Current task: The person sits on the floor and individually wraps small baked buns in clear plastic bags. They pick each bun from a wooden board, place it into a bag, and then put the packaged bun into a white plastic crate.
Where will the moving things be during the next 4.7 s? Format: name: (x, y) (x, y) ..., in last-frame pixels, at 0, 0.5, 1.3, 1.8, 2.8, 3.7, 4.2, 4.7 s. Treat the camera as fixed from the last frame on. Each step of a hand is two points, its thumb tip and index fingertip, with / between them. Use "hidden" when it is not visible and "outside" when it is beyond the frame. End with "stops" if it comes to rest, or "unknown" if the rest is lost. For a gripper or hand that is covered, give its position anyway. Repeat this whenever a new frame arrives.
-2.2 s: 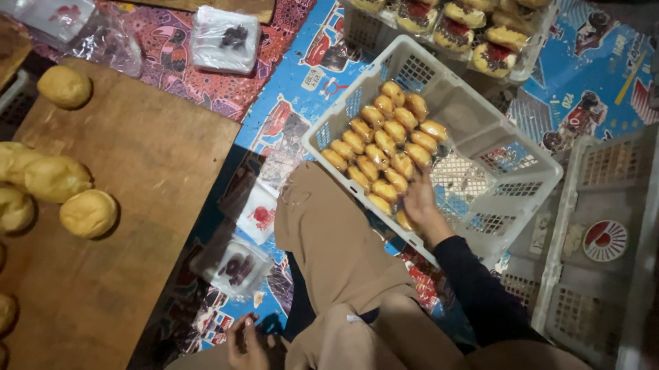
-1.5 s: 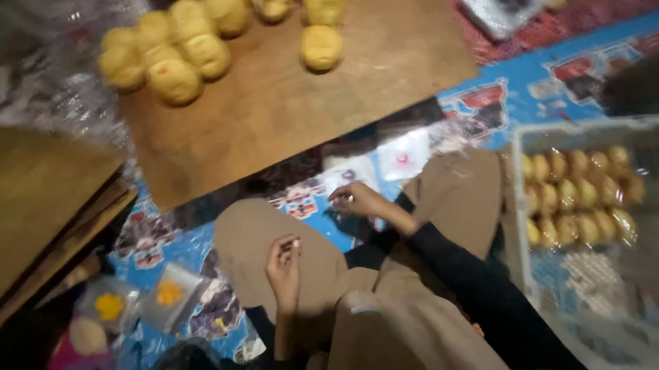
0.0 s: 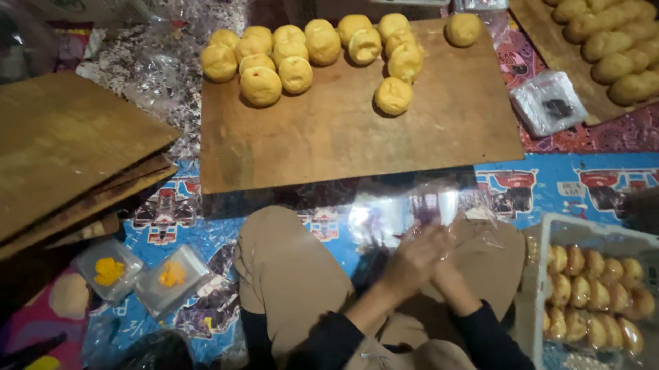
round golden bun: (364, 46) (374, 52) (327, 190) (395, 269) (337, 244) (303, 261) (345, 223) (338, 220)
clear bag with purple logo: (428, 214) (259, 223) (320, 192) (396, 266) (339, 250) (305, 261) (345, 222) (338, 220)
clear bag with purple logo: hidden hidden hidden hidden hidden (383, 221) (375, 222) (357, 183)
left hand: (436, 256)/(449, 240) (240, 215)/(238, 206) (308, 194)/(314, 177) (384, 239)/(374, 231) (344, 285)/(338, 282) (287, 264)/(284, 271) (353, 217)/(341, 201) (337, 185)/(349, 168)
right hand: (420, 266)/(414, 250) (365, 51)/(370, 13) (343, 219)/(346, 183) (414, 239)/(406, 217) (358, 285)/(353, 275) (335, 256)/(335, 260) (389, 213)/(390, 213) (383, 219)/(367, 180)

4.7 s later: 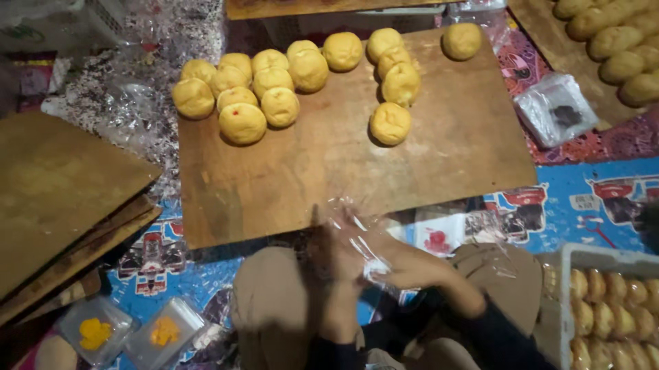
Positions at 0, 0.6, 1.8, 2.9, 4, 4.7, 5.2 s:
round golden bun: (342, 51) (351, 58) (383, 302) (413, 327) (296, 286) (313, 247) (313, 247)
clear bag with purple logo: (350, 234) (267, 255) (376, 322) (417, 347) (297, 287) (313, 247) (313, 247)
left hand: (328, 226)/(341, 205) (244, 257)/(256, 233) (336, 301)/(334, 263) (402, 362)/(400, 359) (272, 300)/(270, 305) (363, 270)/(350, 253) (427, 290)/(416, 272)
right hand: (380, 263)/(361, 222) (353, 76)/(361, 40) (387, 333)/(410, 289) (413, 354)/(412, 344) (317, 278)/(323, 289) (446, 231)/(446, 231) (447, 242)/(442, 235)

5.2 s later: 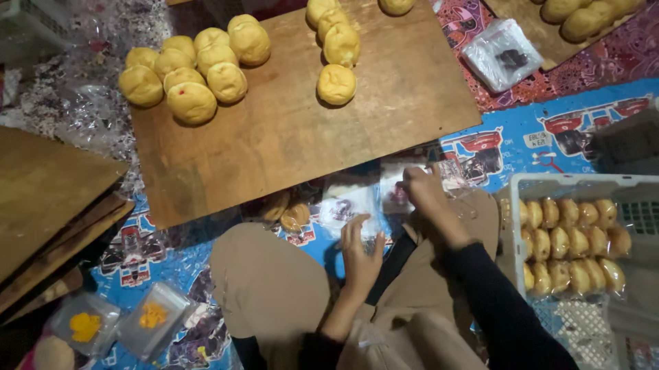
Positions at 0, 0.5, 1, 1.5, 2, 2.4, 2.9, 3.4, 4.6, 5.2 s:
round golden bun: (336, 84) (336, 84) (341, 120) (309, 225) (309, 249) (281, 261) (276, 327) (264, 282) (315, 325) (272, 274)
clear bag with red logo: (403, 188) (345, 189) (244, 206) (276, 227) (276, 256) (256, 278) (247, 360) (265, 301) (312, 352) (271, 275)
left hand: (383, 233)/(371, 218) (320, 172)/(340, 167) (225, 202)/(232, 190) (267, 216)/(272, 195) (260, 228)/(268, 200) (264, 277)/(254, 196) (264, 315)/(229, 239) (269, 270)/(258, 225) (294, 319)/(297, 312) (252, 287)/(249, 294)
right hand: (406, 192)/(401, 186) (363, 241)/(349, 218) (338, 131)/(351, 113) (313, 248)/(322, 200) (318, 262)/(323, 215) (299, 259)/(319, 219) (309, 320)/(310, 269) (328, 282)/(306, 273) (369, 222)/(351, 191) (292, 266)/(299, 274)

